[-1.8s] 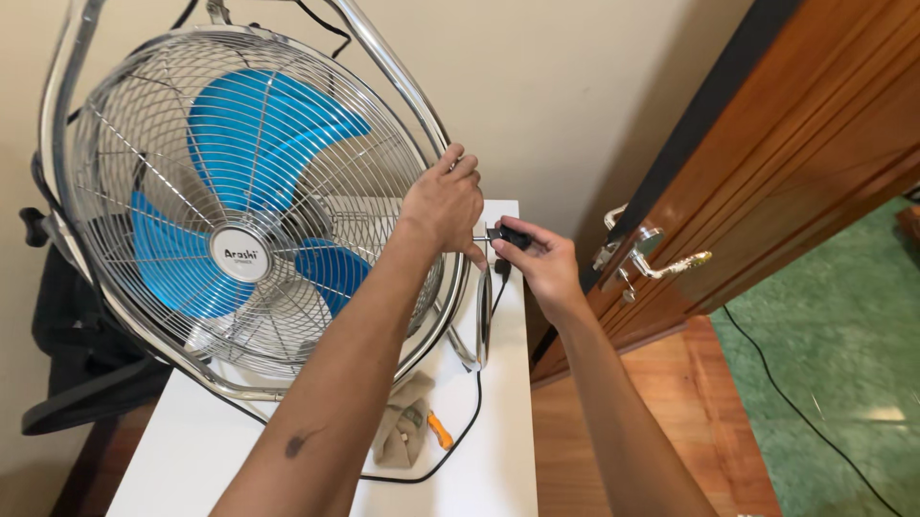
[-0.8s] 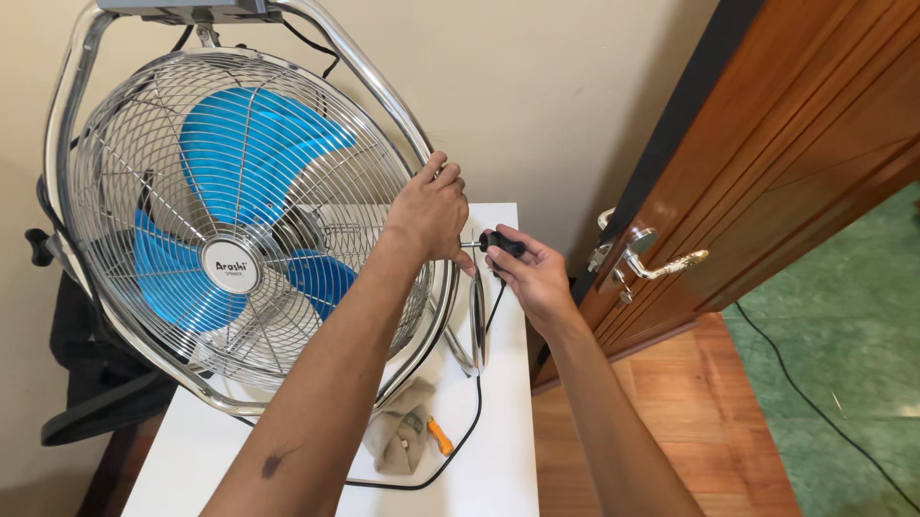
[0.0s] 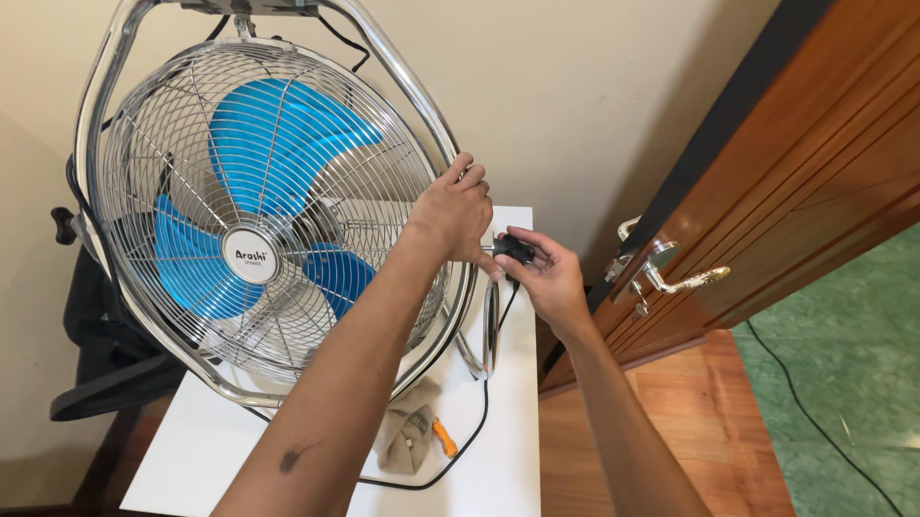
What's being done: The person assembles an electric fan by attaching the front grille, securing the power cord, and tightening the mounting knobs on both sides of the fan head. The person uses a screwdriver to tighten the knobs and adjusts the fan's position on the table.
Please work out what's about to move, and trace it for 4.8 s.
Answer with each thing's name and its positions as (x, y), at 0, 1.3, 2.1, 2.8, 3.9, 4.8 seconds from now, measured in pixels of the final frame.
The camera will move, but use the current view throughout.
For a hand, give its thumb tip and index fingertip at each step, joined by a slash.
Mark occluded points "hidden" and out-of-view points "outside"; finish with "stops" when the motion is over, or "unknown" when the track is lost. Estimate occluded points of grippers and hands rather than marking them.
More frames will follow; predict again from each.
chrome electric fan with blue blades: (266, 223) (293, 217) (289, 223) (283, 235) (365, 301) (365, 301)
black three-lobed mounting knob: (513, 248) (546, 329) (528, 292) (516, 291) (531, 412) (513, 406)
wooden door with metal handle: (762, 194) (762, 194) (762, 194) (762, 194) (762, 194) (844, 279)
left hand: (494, 286)/(465, 208) (500, 289)/(459, 215) (462, 292)/(467, 217) (465, 287)/(488, 227) (529, 459)/(516, 415) (616, 485)/(617, 463)
right hand: (502, 260)/(508, 229) (526, 320)/(521, 309) (506, 280)/(501, 266) (501, 281)/(496, 268) (520, 419)/(540, 375) (670, 309)/(705, 278)

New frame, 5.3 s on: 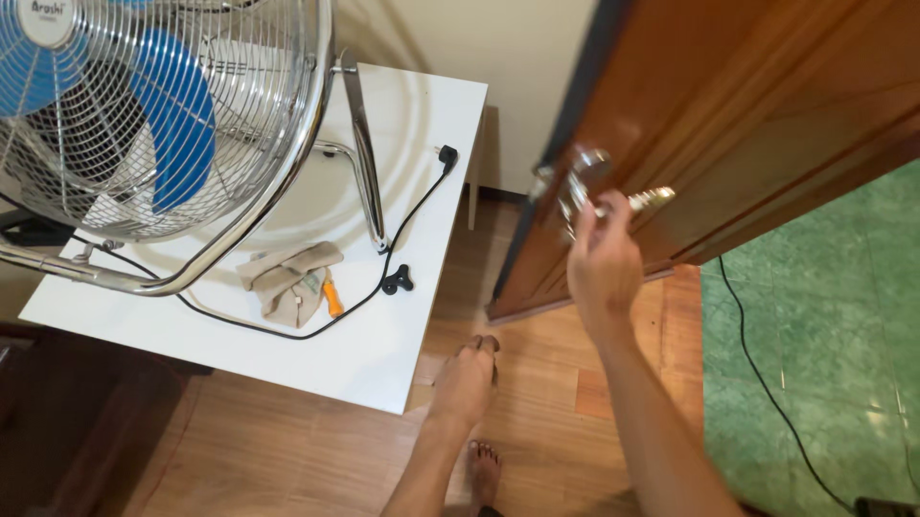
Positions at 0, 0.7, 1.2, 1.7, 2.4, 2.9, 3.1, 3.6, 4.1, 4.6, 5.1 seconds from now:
chrome electric fan with blue blades: (122, 93) (122, 93) (122, 93) (122, 93) (122, 93) (122, 93) (122, 93) (122, 93) (122, 93) (122, 93) (188, 43)
black three-lobed mounting knob: (398, 279) (398, 279) (398, 279) (406, 270) (411, 272) (415, 272) (417, 275) (420, 272) (427, 283) stops
wooden door with metal handle: (719, 136) (805, 291) (671, 301) stops
left hand: (487, 366)/(492, 348) (469, 378)/(478, 363) (452, 325)/(453, 319) (402, 323)/(399, 310) (402, 284)/(401, 274) (410, 286)/(407, 276) (414, 290)/(406, 280) (382, 296)/(385, 288) (141, 239)/(153, 227) outside outside
right hand: (585, 213)/(604, 201) (614, 362)/(662, 396) (494, 333)/(496, 324) (403, 285)/(403, 249) (414, 279)/(420, 251) (414, 283)/(416, 264) (416, 283)/(416, 263) (417, 276)/(422, 267) (183, 186)/(197, 186) outside (75, 191)/(74, 150)

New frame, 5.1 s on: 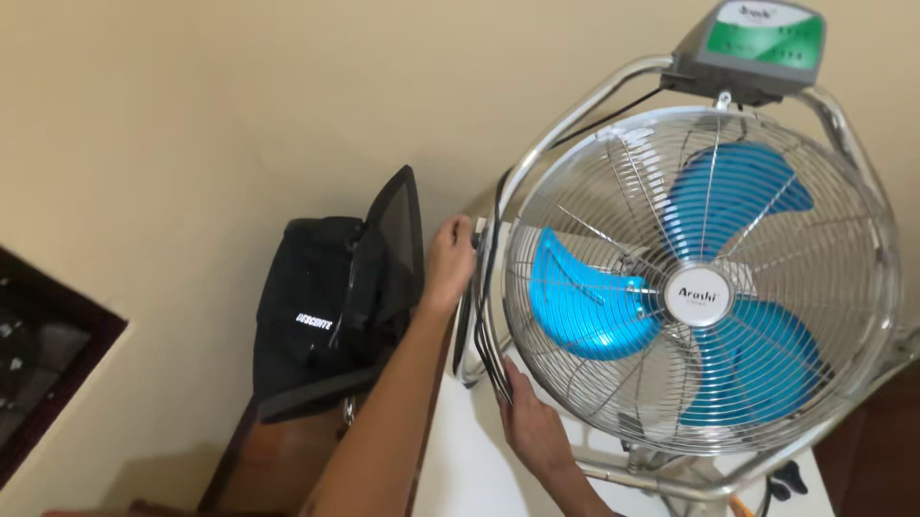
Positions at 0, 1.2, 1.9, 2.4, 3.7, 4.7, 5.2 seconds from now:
chrome electric fan with blue blades: (687, 287) (595, 289) (599, 299) (593, 298) (611, 312) stops
black three-lobed mounting knob: (471, 238) (465, 225) (467, 237) (471, 233) (476, 234) (487, 223) (496, 225)
left hand: (464, 220)/(467, 223) (486, 212)/(471, 222) (448, 212)/(467, 229) (450, 215)/(473, 231) (478, 242)/(475, 217) (491, 229)/(482, 227) (493, 211)/(485, 222)
right hand: (503, 398)/(512, 359) (502, 400)/(513, 378) (570, 158)/(572, 162) (542, 141)/(533, 154) (561, 145)/(555, 153) (563, 135)/(552, 150) (551, 147)/(547, 151)

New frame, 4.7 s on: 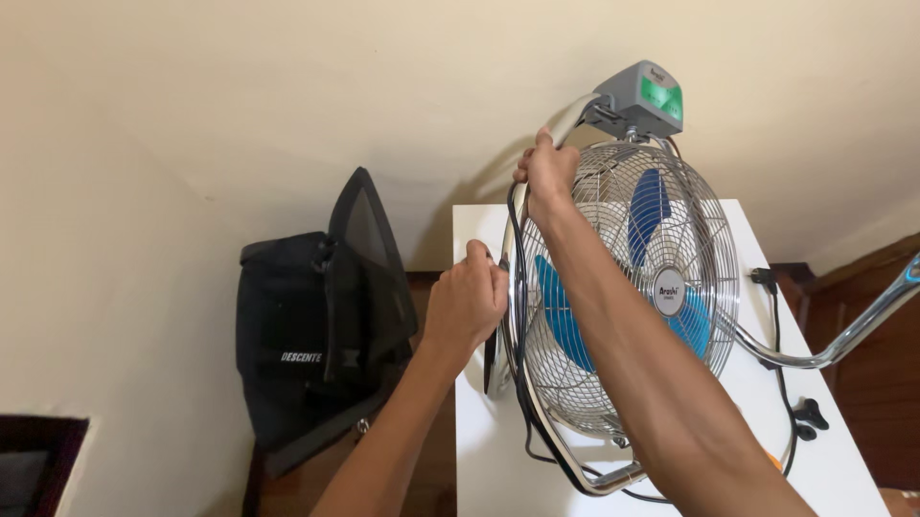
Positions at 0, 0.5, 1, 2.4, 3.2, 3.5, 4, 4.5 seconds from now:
chrome electric fan with blue blades: (628, 287) (631, 289) (638, 291) (626, 289) (693, 255) (694, 259) (694, 261) (696, 250)
black three-lobed mounting knob: (492, 264) (512, 267) (509, 267) hidden hidden hidden (566, 312) (566, 312)
left hand: (495, 266)/(484, 264) (494, 247)/(485, 256) (487, 251)/(479, 273) (540, 186)/(511, 193) (543, 191)/(536, 191) (550, 202)/(527, 180) (577, 197)/(548, 201) (563, 189)/(534, 196)
right hand: (544, 125)/(534, 143) (533, 142)/(529, 146) (533, 148)/(544, 144) (694, 148)/(683, 163) (861, 62)/(829, 85) (862, 65)/(833, 85) (859, 65)/(831, 85) (873, 50)/(837, 73)

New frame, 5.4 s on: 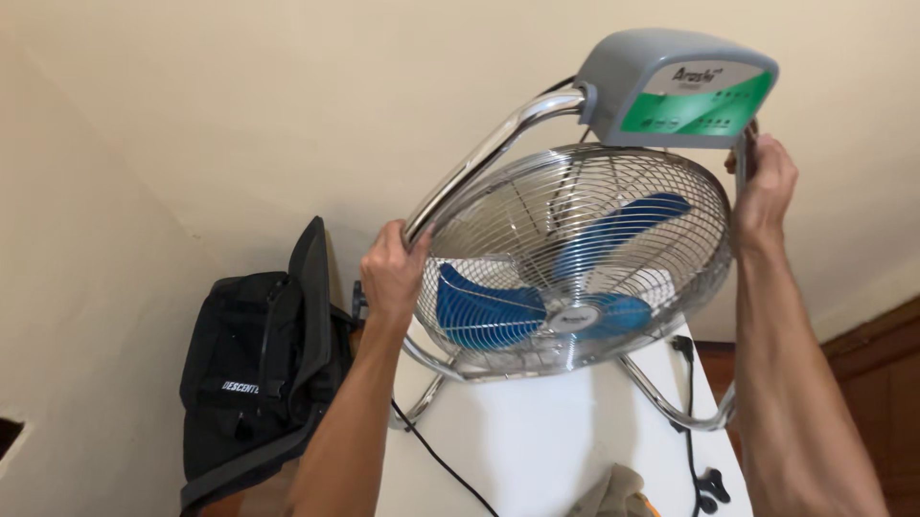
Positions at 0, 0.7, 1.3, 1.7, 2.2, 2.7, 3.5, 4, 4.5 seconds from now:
chrome electric fan with blue blades: (568, 266) (564, 278) (548, 269) (532, 275) (530, 275) (536, 265) (517, 265) stops
black three-lobed mounting knob: (358, 300) (358, 300) (346, 295) (340, 293) (353, 293) (316, 285) (311, 286) (286, 281) (268, 289)
left hand: (429, 227)/(405, 229) (429, 228)/(407, 229) (419, 236)/(409, 224) (368, 266)/(368, 290) (373, 260)/(379, 297) (366, 272)/(365, 256) (365, 285)/(367, 268) (357, 276)/(359, 269) (356, 287)/(356, 259)
right hand: (769, 138)/(735, 157) (789, 156)/(787, 154) (463, 125)/(506, 144) (486, 126)/(513, 154) (484, 125)/(505, 153) (398, 217)/(430, 227) (393, 228)/(409, 243) stops

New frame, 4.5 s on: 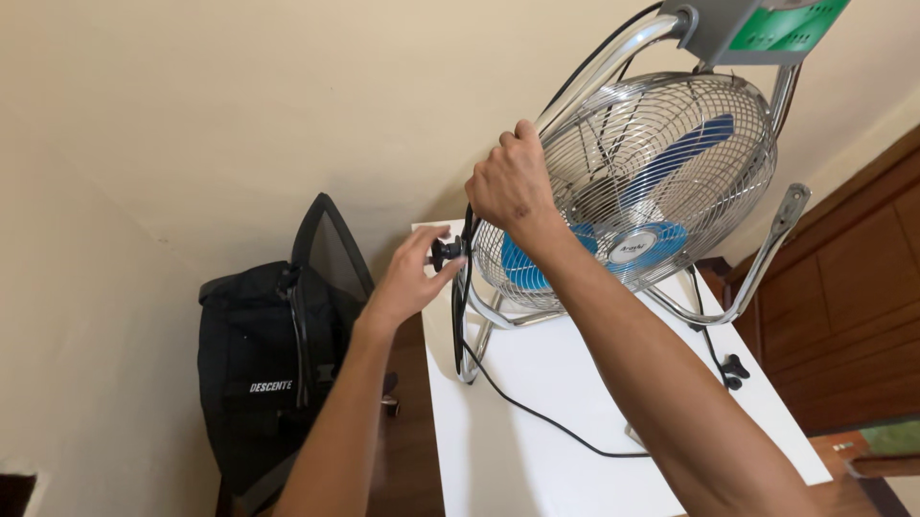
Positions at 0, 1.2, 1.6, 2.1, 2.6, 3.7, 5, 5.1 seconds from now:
chrome electric fan with blue blades: (625, 195) (635, 194) (637, 192) (641, 187) (642, 188) (653, 188) stops
left hand: (456, 250)/(444, 223) (447, 233)/(442, 263) (451, 246)/(441, 238) (444, 223)/(438, 229) (439, 228)/(432, 243) (447, 234)/(433, 244) (432, 234)/(439, 272) (444, 236)/(441, 256)

